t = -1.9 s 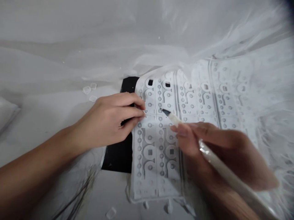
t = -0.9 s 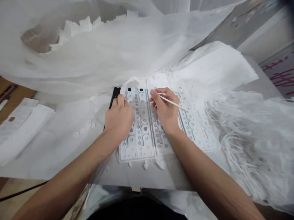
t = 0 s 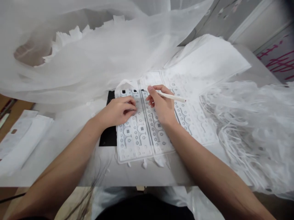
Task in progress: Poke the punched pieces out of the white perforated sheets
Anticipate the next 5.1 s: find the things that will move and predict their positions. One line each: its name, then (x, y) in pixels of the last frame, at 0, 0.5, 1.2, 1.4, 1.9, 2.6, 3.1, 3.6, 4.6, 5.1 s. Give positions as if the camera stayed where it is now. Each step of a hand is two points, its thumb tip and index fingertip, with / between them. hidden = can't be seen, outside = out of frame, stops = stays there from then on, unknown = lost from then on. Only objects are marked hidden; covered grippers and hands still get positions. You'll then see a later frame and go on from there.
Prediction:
white-handled craft knife: (164, 95) (163, 95) (163, 95) (163, 96) (161, 96) (160, 96) (167, 92) (171, 90) (166, 93) (166, 90)
left hand: (135, 110)/(137, 113) (137, 107)/(136, 112) (133, 103)/(133, 108) (136, 107)/(136, 108) (136, 106)/(136, 110) (134, 106)/(133, 110) unknown
right hand: (150, 84)/(151, 90) (148, 85)/(150, 91) (147, 85)/(150, 92) (147, 85)/(149, 92) (146, 86)/(148, 93) (145, 87)/(147, 93) (153, 82)/(154, 88) (158, 78)/(158, 86) (151, 84)/(153, 90) (172, 75)/(153, 85)

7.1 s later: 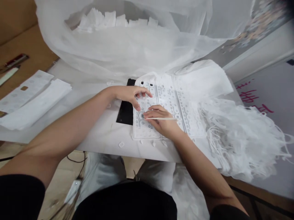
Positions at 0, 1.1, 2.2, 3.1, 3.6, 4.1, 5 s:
white-handled craft knife: (160, 119) (155, 125) (172, 110) (174, 118) (187, 100) (187, 89) (159, 108)
left hand: (141, 110)/(152, 98) (143, 119)/(153, 93) (147, 117)/(152, 94) (152, 122)/(155, 95) (143, 114)/(151, 95) (145, 93)/(151, 94) (137, 116)/(149, 93)
right hand: (146, 118)/(143, 119) (147, 116)/(144, 118) (157, 115)/(157, 114) (169, 109)/(164, 108) (173, 99)/(170, 100) (177, 87)/(174, 88) (144, 115)/(143, 117)

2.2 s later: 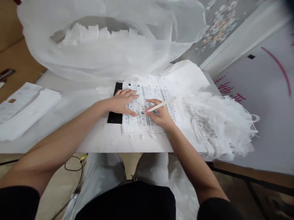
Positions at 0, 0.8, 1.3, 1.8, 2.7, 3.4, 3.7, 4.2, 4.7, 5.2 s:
white-handled craft knife: (158, 106) (161, 113) (169, 96) (168, 87) (145, 105) (139, 133) (141, 131) (140, 126) (155, 104) (167, 103)
left hand: (137, 115)/(139, 95) (142, 119)/(142, 95) (133, 113)/(139, 96) (132, 94)/(138, 95) (128, 116)/(137, 94) (127, 119)/(137, 95) (127, 119)/(137, 94) (128, 120)/(136, 94) (128, 119)/(136, 94) (131, 115)/(135, 109)
right hand: (145, 112)/(145, 112) (155, 106)/(151, 105) (157, 97)/(155, 98) (159, 86)/(158, 87) (132, 113)/(132, 115) (132, 120)/(127, 124) (132, 119)/(126, 120) (132, 114)/(130, 116) (142, 112)/(141, 112) (148, 106)/(148, 110)

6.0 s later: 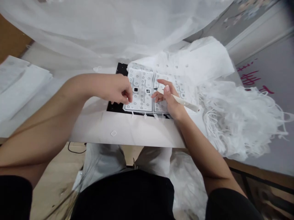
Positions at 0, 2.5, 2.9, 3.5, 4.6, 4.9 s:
white-handled craft knife: (177, 99) (172, 100) (174, 101) (176, 103) (170, 113) (162, 128)
right hand: (166, 84)/(157, 81) (151, 97)/(151, 93) (151, 100)/(151, 95) (153, 104)/(154, 103) (149, 112)/(147, 112) (151, 114)/(145, 116)

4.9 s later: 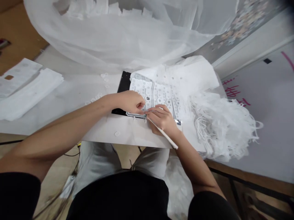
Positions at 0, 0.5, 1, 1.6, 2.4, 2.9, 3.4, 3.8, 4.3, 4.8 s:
white-handled craft knife: (161, 130) (159, 130) (172, 117) (185, 120) (179, 127) (178, 131) (179, 124) (181, 123) (190, 120) (197, 118)
left hand: (143, 113)/(137, 111) (142, 113)/(138, 113) (141, 114)/(138, 113) (147, 113)/(145, 114) (139, 111)/(142, 115) (143, 114)/(140, 117) (139, 118)/(139, 119) (153, 119)/(153, 115) (148, 118)/(146, 120) (147, 113)/(150, 116)
right hand: (151, 118)/(146, 119) (151, 116)/(146, 117) (158, 106)/(157, 107) (167, 117)/(166, 117) (164, 119)/(161, 119) (166, 116)/(163, 117) (167, 112)/(165, 112) (168, 111)/(166, 112) (177, 108)/(175, 112) (185, 105)/(181, 105)

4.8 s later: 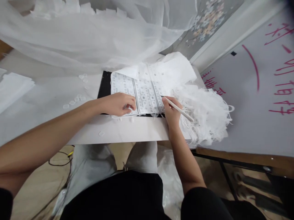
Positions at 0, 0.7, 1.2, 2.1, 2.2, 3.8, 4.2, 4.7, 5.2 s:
white-handled craft knife: (177, 108) (185, 110) (174, 107) (180, 107) (179, 107) (172, 101) (164, 111) (164, 96) (161, 98)
left hand: (130, 110)/(134, 112) (131, 112)/(129, 116) (134, 110)/(129, 116) (148, 126)/(154, 117) (148, 126)/(154, 117) (150, 123)/(153, 116) (149, 125)/(153, 117) (158, 120)/(149, 118) (151, 116)/(150, 118)
right hand: (165, 98)/(163, 99) (171, 100)/(169, 101) (158, 105)/(157, 105) (160, 109)/(160, 111) (160, 109)/(160, 111) (157, 99)/(156, 98) (155, 102)/(152, 101) (151, 92)/(151, 95) (146, 98)/(146, 99)

